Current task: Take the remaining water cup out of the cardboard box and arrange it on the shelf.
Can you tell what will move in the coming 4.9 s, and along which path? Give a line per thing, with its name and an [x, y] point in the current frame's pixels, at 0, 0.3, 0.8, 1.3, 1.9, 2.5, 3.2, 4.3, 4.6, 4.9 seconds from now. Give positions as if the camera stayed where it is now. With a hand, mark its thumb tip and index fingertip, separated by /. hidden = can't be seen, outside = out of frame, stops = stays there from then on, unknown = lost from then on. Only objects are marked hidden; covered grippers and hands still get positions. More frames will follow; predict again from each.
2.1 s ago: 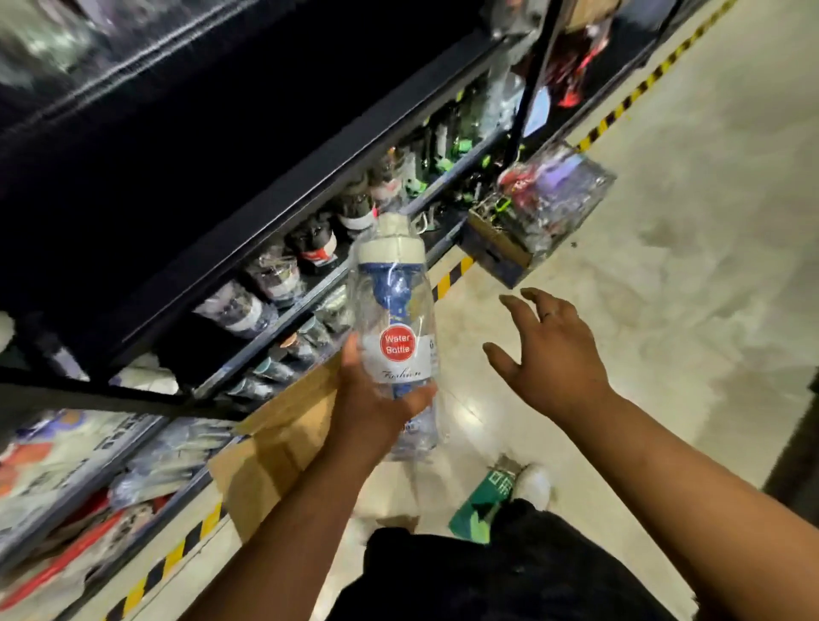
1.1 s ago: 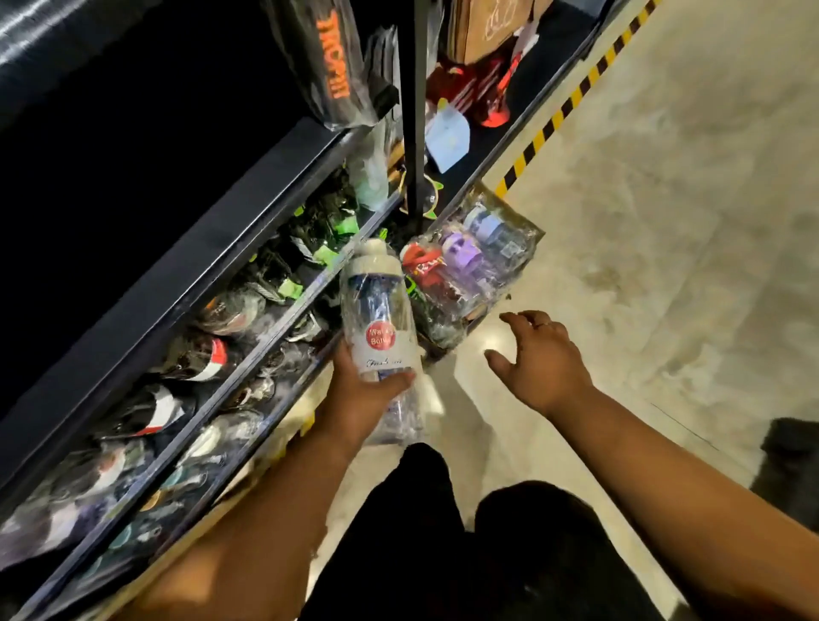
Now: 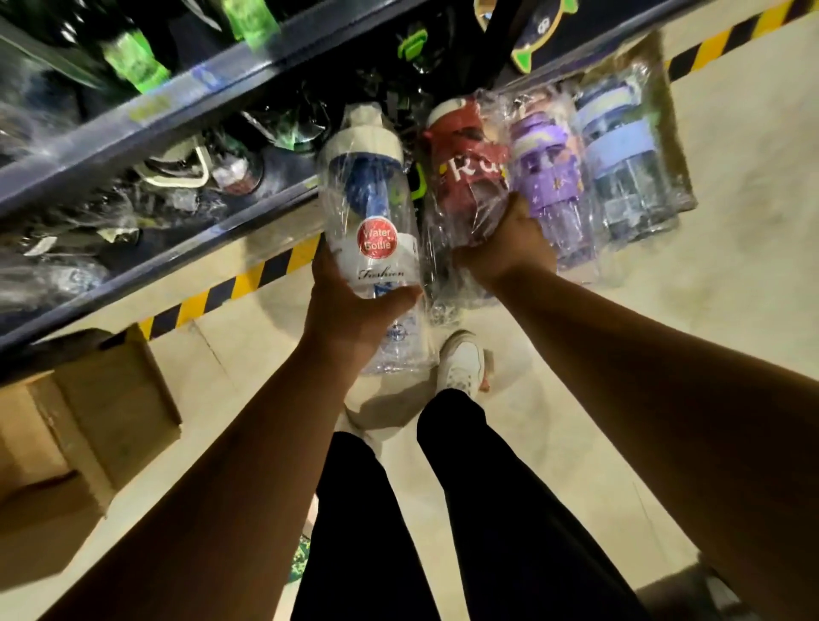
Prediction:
clear bottle with white lid and blue insert: [376, 241] [311, 264] hidden hidden hidden hidden hidden hidden hidden hidden
red water bottle in plastic wrap: [468, 190] [507, 219] hidden hidden hidden hidden hidden hidden hidden hidden
left hand: [412, 294]/[349, 239] [411, 330]/[307, 264] unknown
right hand: [453, 250]/[513, 198] [492, 305]/[556, 231] unknown

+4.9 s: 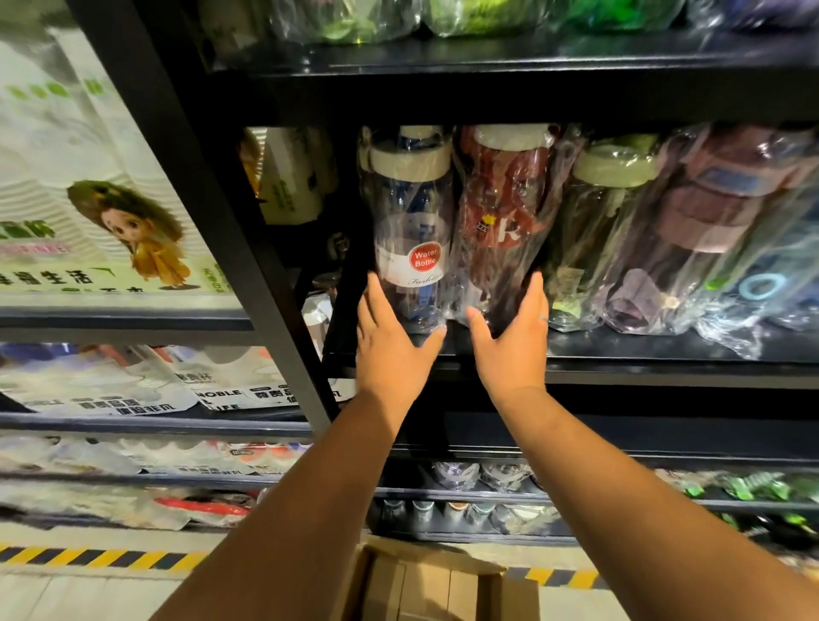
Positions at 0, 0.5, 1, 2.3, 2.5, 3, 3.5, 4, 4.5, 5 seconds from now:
left hand: [444, 327]/[369, 276] [498, 518]/[491, 444] outside outside outside outside outside outside outside outside
right hand: [472, 307]/[537, 271] [558, 520]/[603, 468] outside outside outside outside outside outside outside outside

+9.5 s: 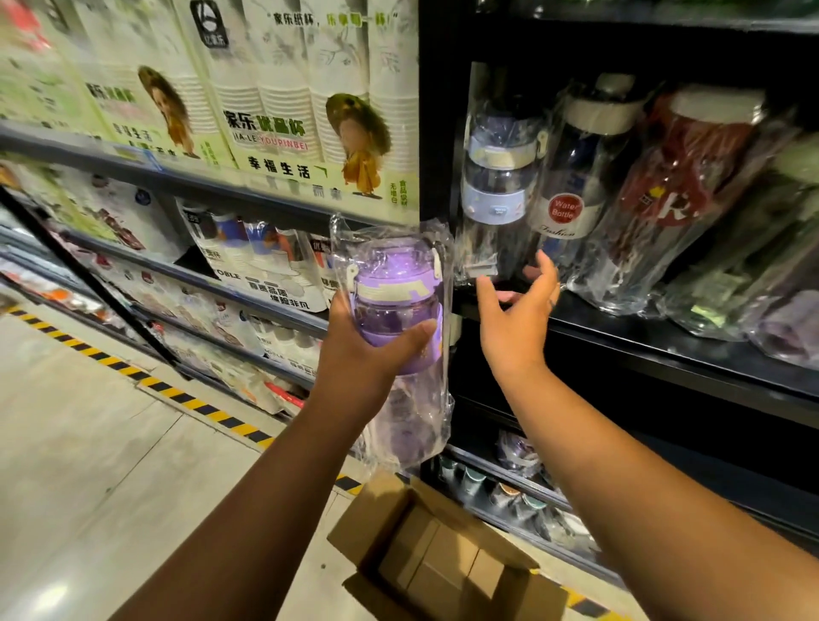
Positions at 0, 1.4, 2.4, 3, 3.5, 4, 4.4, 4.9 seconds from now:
purple water bottle in plastic wrap: [401, 346] [513, 373] [492, 337] [490, 354] stops
left hand: [435, 329]/[385, 290] [475, 414]/[461, 398] [443, 406]/[427, 392] [496, 466]/[490, 426] outside outside outside outside
right hand: [484, 277]/[532, 253] [485, 389]/[522, 374] [466, 356]/[491, 374] [532, 458]/[568, 430] outside outside outside outside

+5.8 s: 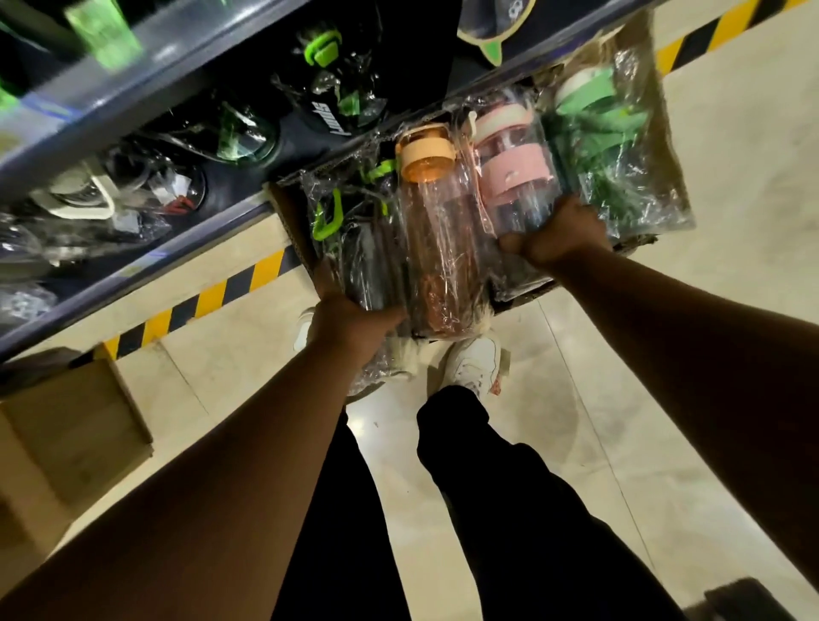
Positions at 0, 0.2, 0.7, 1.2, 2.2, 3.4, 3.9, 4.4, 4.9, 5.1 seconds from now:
pink water bottle in plastic wrap: [518, 186] [525, 198] [309, 509] hidden hidden hidden hidden hidden hidden hidden
dark clear bottle with green clips: [362, 275] [357, 267] [163, 422] hidden hidden hidden hidden hidden hidden hidden
left hand: [402, 309]/[332, 264] [409, 303]/[318, 259] [253, 531]/[119, 400] unknown
right hand: [488, 241]/[554, 212] [513, 247]/[533, 220] outside/[406, 418] unknown

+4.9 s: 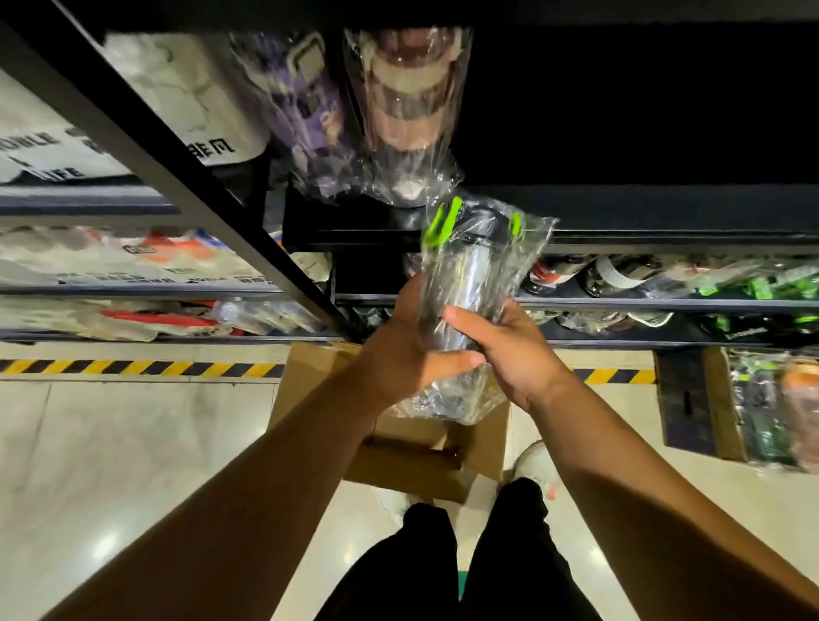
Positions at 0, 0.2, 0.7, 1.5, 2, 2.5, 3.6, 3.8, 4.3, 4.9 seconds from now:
dark clear bottle with green clips: [467, 301] [506, 244] [531, 142] [536, 125] [544, 109] [526, 116] hidden hidden hidden hidden
left hand: [476, 366]/[441, 277] [470, 328]/[447, 263] [426, 304]/[403, 224] [410, 311]/[398, 233] [408, 311]/[398, 234] [408, 313]/[398, 234] outside outside outside outside/[797, 410]
right hand: [441, 305]/[463, 289] [470, 270]/[497, 242] [479, 173]/[555, 145] [483, 200]/[534, 167] [486, 182]/[548, 163] [477, 205]/[544, 168] outside outside outside outside

